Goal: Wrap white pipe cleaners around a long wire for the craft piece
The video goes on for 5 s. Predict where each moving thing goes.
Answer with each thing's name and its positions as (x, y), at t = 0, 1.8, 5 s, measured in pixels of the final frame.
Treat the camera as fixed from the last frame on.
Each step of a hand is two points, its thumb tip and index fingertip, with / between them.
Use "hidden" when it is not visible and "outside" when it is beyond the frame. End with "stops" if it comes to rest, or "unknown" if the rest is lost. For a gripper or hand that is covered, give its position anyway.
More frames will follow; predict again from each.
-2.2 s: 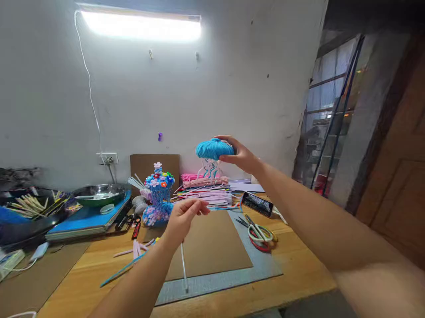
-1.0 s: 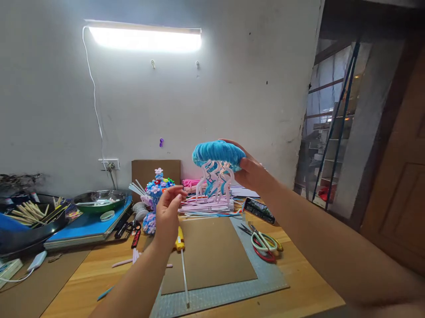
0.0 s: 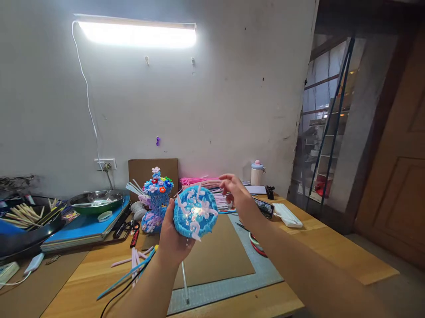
blue pipe-cleaner jellyfish with curly tentacles: (195, 212) (206, 245) (210, 223)
left hand: (176, 199)/(190, 194) (193, 227)/(204, 226) (190, 232)/(191, 241)
right hand: (225, 181)/(216, 183) (214, 248)/(211, 244) (218, 223)/(221, 214)

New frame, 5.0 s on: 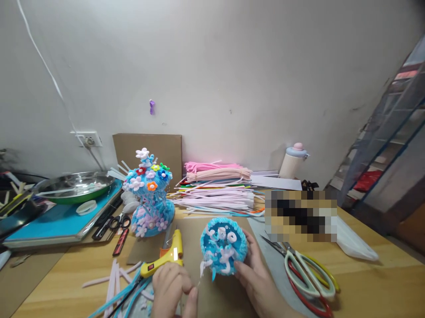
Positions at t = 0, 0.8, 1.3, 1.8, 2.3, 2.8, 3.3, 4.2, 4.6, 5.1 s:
blue pipe-cleaner jellyfish with curly tentacles: (223, 246) (223, 246) (225, 250) (224, 247) (220, 254) (220, 253) (221, 251) (218, 261) (214, 264) (215, 263)
right hand: (238, 256)/(241, 231) (239, 253)/(240, 231) (244, 246)/(235, 235) (240, 249)/(234, 245) (237, 268)/(233, 240) (235, 266)/(235, 234) (236, 264)/(237, 235) (235, 279)/(235, 235) (233, 278)/(233, 236) (234, 273)/(234, 237)

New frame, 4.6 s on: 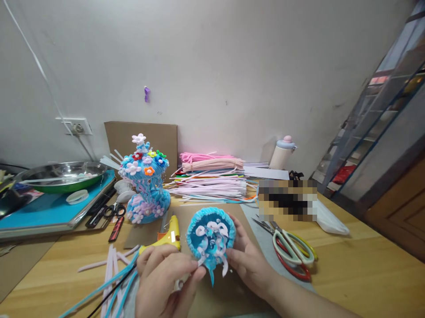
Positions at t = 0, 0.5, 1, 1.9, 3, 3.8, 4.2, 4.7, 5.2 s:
blue pipe-cleaner jellyfish with curly tentacles: (211, 238) (213, 237) (215, 238) (216, 233) (213, 241) (212, 242) (212, 248) (211, 253) (212, 254)
left hand: (195, 266)/(197, 270) (190, 265)/(198, 270) (179, 247)/(180, 243) (213, 293)/(220, 298) (189, 245)/(188, 255) (191, 256)/(195, 259) (194, 242)/(194, 243) (184, 241)/(185, 240) (185, 248)/(188, 252)
right hand: (228, 250)/(228, 216) (229, 247)/(229, 217) (235, 239)/(227, 218) (234, 240)/(233, 215) (233, 246)/(229, 217) (230, 246)/(227, 218) (227, 251)/(223, 221) stops

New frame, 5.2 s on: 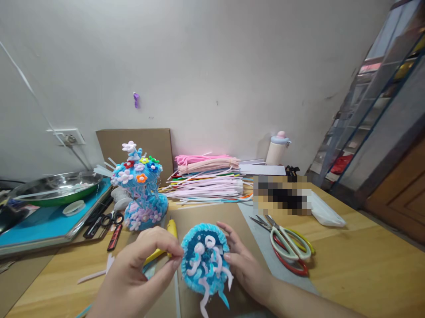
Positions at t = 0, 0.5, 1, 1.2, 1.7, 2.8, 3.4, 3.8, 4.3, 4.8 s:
blue pipe-cleaner jellyfish with curly tentacles: (205, 259) (206, 260) (205, 266) (205, 267) (206, 267) (213, 278) (217, 276) (219, 274) stops
left hand: (176, 256)/(179, 259) (186, 261)/(188, 268) (187, 244)/(188, 249) (182, 236)/(180, 239) (194, 287)/(200, 292) (214, 249)/(213, 253) (207, 258)/(218, 263) (207, 260)/(221, 258) (203, 259)/(228, 264) (206, 260)/(220, 264)
right hand: (225, 254)/(219, 224) (224, 253)/(218, 226) (223, 255)/(217, 229) (225, 256)/(216, 229) (226, 258)/(219, 228) (218, 251)/(216, 247) (234, 250)/(234, 255) (247, 271)/(242, 277) (248, 281)/(241, 288) (248, 285)/(241, 291)

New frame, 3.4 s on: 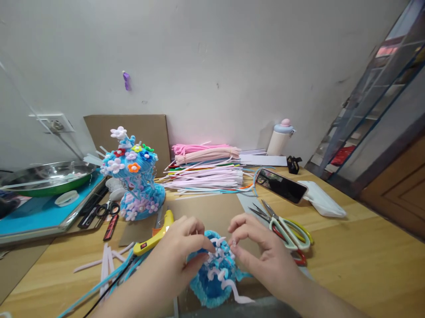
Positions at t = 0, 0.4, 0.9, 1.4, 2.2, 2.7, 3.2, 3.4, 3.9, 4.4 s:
blue pipe-cleaner jellyfish with curly tentacles: (214, 270) (216, 269) (216, 268) (217, 268) (214, 268) (211, 266) (208, 267) (206, 267) (206, 270) (205, 272)
left hand: (203, 252)/(215, 257) (203, 253)/(217, 252) (199, 253)/(225, 259) (202, 253)/(217, 258) (203, 256)/(205, 261) (192, 241)/(192, 247) (185, 234)/(184, 235) (176, 232)/(174, 224) (189, 259)/(194, 256) (192, 252)/(192, 250)
right hand: (232, 244)/(232, 250) (246, 266)/(240, 273) (247, 276)/(239, 284) (247, 280)/(239, 286) (245, 278)/(238, 284) (243, 272)/(236, 280) (227, 243)/(226, 248) (222, 248)/(218, 254) (210, 241)/(209, 246) (189, 237)/(191, 239)

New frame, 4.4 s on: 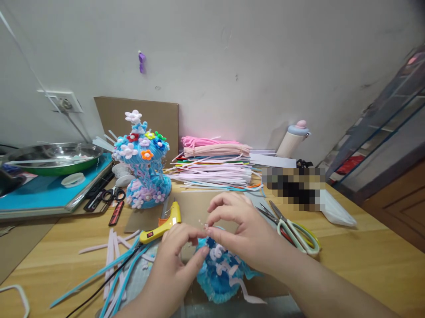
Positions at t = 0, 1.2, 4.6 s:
blue pipe-cleaner jellyfish with curly tentacles: (220, 268) (215, 264) (235, 274)
left hand: (204, 246)/(204, 244) (199, 245)/(196, 239) (161, 267)/(162, 268)
right hand: (205, 231)/(207, 233) (228, 231)/(212, 230) (259, 240)/(221, 251)

